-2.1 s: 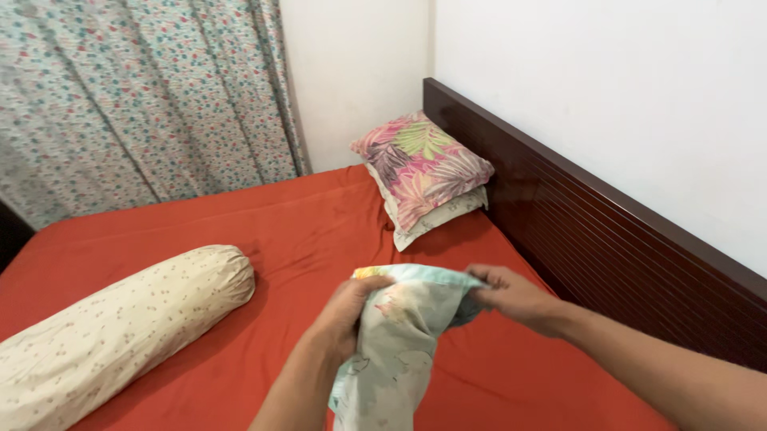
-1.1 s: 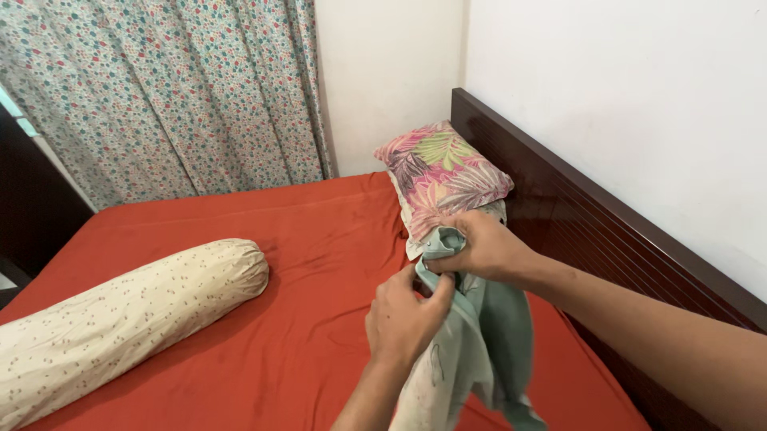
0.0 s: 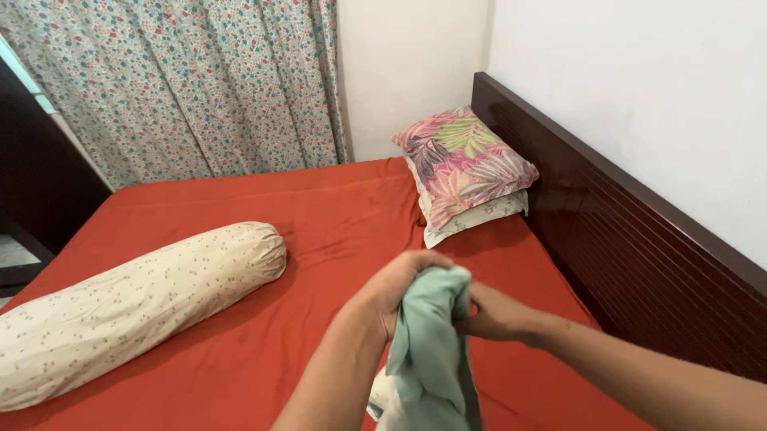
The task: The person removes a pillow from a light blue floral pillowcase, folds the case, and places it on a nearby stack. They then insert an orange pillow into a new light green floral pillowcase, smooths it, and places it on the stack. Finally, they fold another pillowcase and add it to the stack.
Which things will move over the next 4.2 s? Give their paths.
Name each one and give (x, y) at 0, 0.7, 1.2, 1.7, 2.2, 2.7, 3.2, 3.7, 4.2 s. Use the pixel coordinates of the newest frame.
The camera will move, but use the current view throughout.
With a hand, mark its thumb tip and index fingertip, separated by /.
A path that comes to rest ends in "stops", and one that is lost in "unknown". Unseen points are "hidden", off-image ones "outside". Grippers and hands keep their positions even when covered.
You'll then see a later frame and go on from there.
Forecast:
light green floral pillowcase: (429, 353) (439, 360) (462, 373) (428, 361) (448, 372) (446, 364) (459, 360) (483, 354) (486, 355)
left hand: (446, 260)/(452, 276) (358, 294)/(382, 302) (437, 324)/(429, 288) (429, 321)/(417, 319) (392, 312)/(413, 323) (384, 307)/(389, 314) (401, 312)/(386, 306) (462, 309)/(437, 304) (410, 281)/(400, 290)
right hand: (453, 329)/(442, 298) (489, 352)/(493, 353) (451, 309)/(438, 310) (487, 302)/(468, 308) (485, 327)/(470, 331) (466, 323)/(436, 316) (485, 289)/(462, 292) (491, 277)/(467, 288) (510, 321)/(477, 304)

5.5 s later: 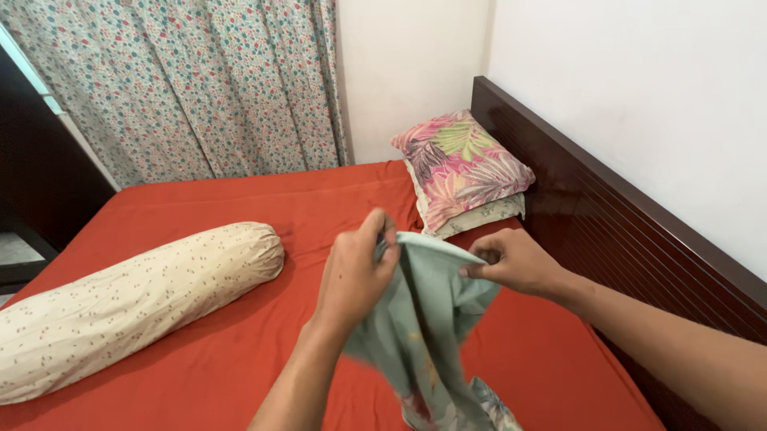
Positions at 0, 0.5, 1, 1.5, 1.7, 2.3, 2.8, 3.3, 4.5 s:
light green floral pillowcase: (425, 317) (385, 301) (436, 324) (396, 325) (389, 352) (415, 319) (408, 321) (405, 296) (435, 276)
left hand: (391, 246)/(381, 236) (318, 246)/(300, 230) (263, 316)/(264, 313) (298, 302)/(349, 322) (377, 305)/(396, 307) (305, 250)/(390, 246) (293, 278)/(327, 297) (219, 240)/(272, 247) (287, 260)/(300, 265)
right hand: (465, 276)/(474, 273) (526, 235)/(520, 236) (567, 261)/(565, 258) (487, 286)/(471, 339) (463, 324)/(458, 341) (452, 276)/(422, 309) (543, 246)/(517, 258) (588, 196)/(571, 215) (588, 211)/(578, 228)

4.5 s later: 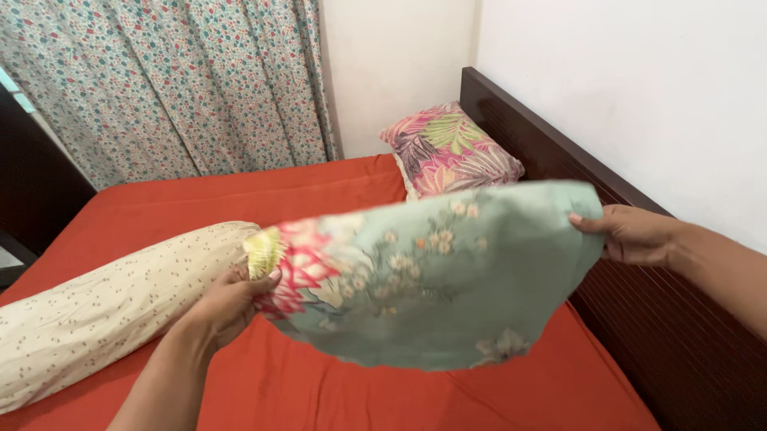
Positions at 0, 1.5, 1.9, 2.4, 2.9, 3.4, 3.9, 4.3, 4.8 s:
light green floral pillowcase: (425, 275) (452, 325) (443, 341) (425, 360) (446, 347) (506, 365) (465, 347) (458, 348) (448, 368)
left hand: (273, 265)/(286, 269) (351, 271)/(354, 263) (441, 282)/(443, 272) (369, 304)/(376, 295) (368, 298)/(368, 289) (410, 304)/(447, 325) (414, 327)/(383, 274) (395, 325)/(390, 313) (388, 371)/(391, 354)
right hand: (577, 205)/(567, 222) (544, 246)/(532, 242) (473, 292)/(448, 275) (516, 356)/(519, 334) (515, 307)/(507, 286) (554, 271)/(530, 303) (521, 303)/(523, 269) (521, 312)/(522, 306) (510, 320)/(490, 334)

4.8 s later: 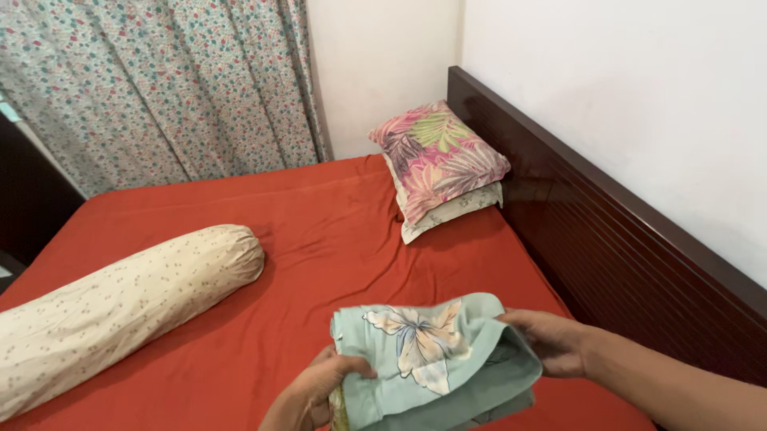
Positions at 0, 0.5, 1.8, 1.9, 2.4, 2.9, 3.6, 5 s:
light green floral pillowcase: (431, 362) (380, 402) hidden hidden hidden hidden hidden hidden
left hand: (371, 365)/(374, 349) outside/(309, 404) unknown
right hand: (490, 313)/(472, 327) (421, 360)/(419, 370) unknown

